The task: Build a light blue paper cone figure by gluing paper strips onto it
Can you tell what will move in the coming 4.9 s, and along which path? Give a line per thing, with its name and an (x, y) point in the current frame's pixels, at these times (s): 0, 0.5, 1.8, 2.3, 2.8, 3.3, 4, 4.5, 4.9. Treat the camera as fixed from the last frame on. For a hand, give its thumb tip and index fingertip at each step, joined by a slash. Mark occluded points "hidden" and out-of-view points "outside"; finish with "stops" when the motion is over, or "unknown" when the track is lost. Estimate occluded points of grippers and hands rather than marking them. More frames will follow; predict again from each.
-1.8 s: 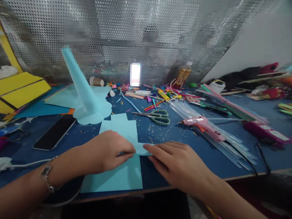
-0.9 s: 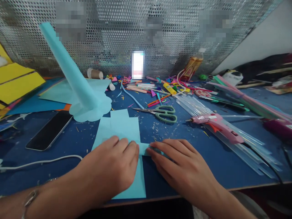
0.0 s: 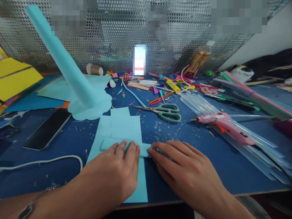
folded light blue paper strip: (144, 150) (143, 149) (144, 151) (140, 151) (141, 152) (146, 151) (144, 135) (133, 123) (130, 118)
left hand: (128, 163)/(140, 150) (129, 162)/(138, 149) (118, 171)/(134, 154) (96, 166)/(114, 151) (86, 157)/(109, 152) (140, 157)/(134, 151) (133, 133)/(132, 136) (129, 122)/(126, 128) (129, 120)/(124, 127)
right hand: (158, 158)/(149, 152) (158, 157)/(149, 152) (185, 174)/(166, 165) (196, 176)/(172, 165) (196, 179)/(175, 167) (153, 158)/(157, 157) (136, 111)/(143, 116) (139, 123)/(138, 124) (139, 120)/(136, 121)

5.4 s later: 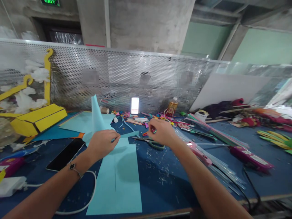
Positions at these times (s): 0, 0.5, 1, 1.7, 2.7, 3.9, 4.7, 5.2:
folded light blue paper strip: (128, 135) (128, 141) (128, 141) (133, 130) (120, 132) (129, 148) (129, 150) (131, 151)
left hand: (119, 136)/(119, 139) (125, 141)/(127, 141) (122, 142)/(125, 143) (116, 135)/(116, 137) (127, 138)/(126, 132) (116, 148)/(121, 149) (121, 154)/(122, 149) (128, 157)/(129, 155)
right hand: (149, 131)/(149, 132) (131, 141)/(132, 143) (130, 143)/(131, 144) (149, 126)/(149, 128) (129, 143)/(129, 139) (140, 147)/(137, 147) (137, 152)/(135, 148) (136, 158)/(135, 154)

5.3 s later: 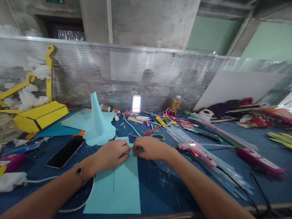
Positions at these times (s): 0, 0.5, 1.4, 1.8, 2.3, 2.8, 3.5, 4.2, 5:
folded light blue paper strip: (131, 150) (129, 145) (131, 134) (128, 140) (128, 140) (129, 134) (129, 137) (130, 131) (127, 135)
left hand: (127, 154)/(128, 154) (127, 146)/(125, 150) (119, 136)/(119, 139) (124, 139)/(127, 139) (123, 141)/(125, 143) (117, 136)/(119, 138) (121, 138)/(125, 138) (117, 133)/(120, 133) (127, 134)/(125, 130)
right hand: (137, 155)/(136, 153) (134, 148)/(131, 148) (146, 129)/(143, 127) (132, 139)/(130, 140) (132, 140)/(130, 140) (142, 129)/(141, 131) (139, 133)/(137, 134) (146, 126)/(145, 127) (131, 138)/(132, 136)

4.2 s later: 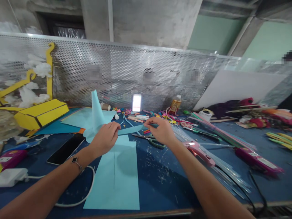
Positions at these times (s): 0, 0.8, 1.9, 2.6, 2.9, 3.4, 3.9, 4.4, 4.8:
folded light blue paper strip: (130, 130) (127, 134) (127, 135) (138, 168) (138, 168) (138, 168) (137, 168) (138, 166) (133, 162)
left hand: (117, 131)/(120, 131) (127, 132)/(125, 129) (125, 129)/(124, 131) (127, 147)/(127, 142) (128, 149)/(128, 143) (128, 148)/(127, 144) (128, 148)/(127, 143) (127, 147)/(126, 141) (128, 149)/(127, 146)
right hand: (146, 124)/(145, 126) (130, 137)/(131, 134) (130, 138)/(128, 143) (131, 143)/(132, 138) (134, 137)/(132, 137) (132, 139)/(130, 134) (133, 143)/(130, 136) (134, 142)/(130, 137) (134, 141)/(131, 139)

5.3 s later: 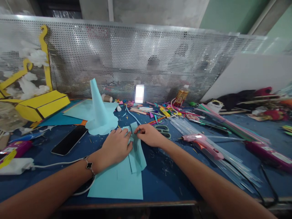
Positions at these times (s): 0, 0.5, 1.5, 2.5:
folded light blue paper strip: (136, 150) (136, 146) (137, 144) (136, 137)
left hand: (132, 141)/(131, 134) (131, 141)/(131, 138) (132, 143)/(132, 143) (131, 142)/(130, 143)

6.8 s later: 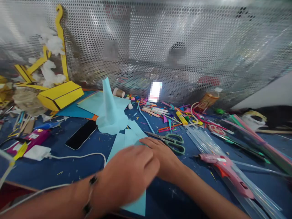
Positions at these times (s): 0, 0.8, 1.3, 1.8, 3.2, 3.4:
folded light blue paper strip: (137, 130) (145, 123) (152, 130) stops
flat light blue paper rectangle: (130, 141) (140, 152) (141, 153) (145, 161) (150, 156) (151, 157)
pink hot glue gun: (224, 169) (224, 169) (224, 169) (224, 169) hidden (188, 113)
left hand: (145, 171)/(147, 169) (142, 147)/(138, 128) (142, 144)/(140, 128) (139, 148)/(139, 127) (140, 137)/(139, 135) (140, 137)/(138, 137)
right hand: (141, 156)/(137, 150) (145, 146)/(146, 134) (168, 141)/(161, 130) (226, 165)/(235, 159) unknown

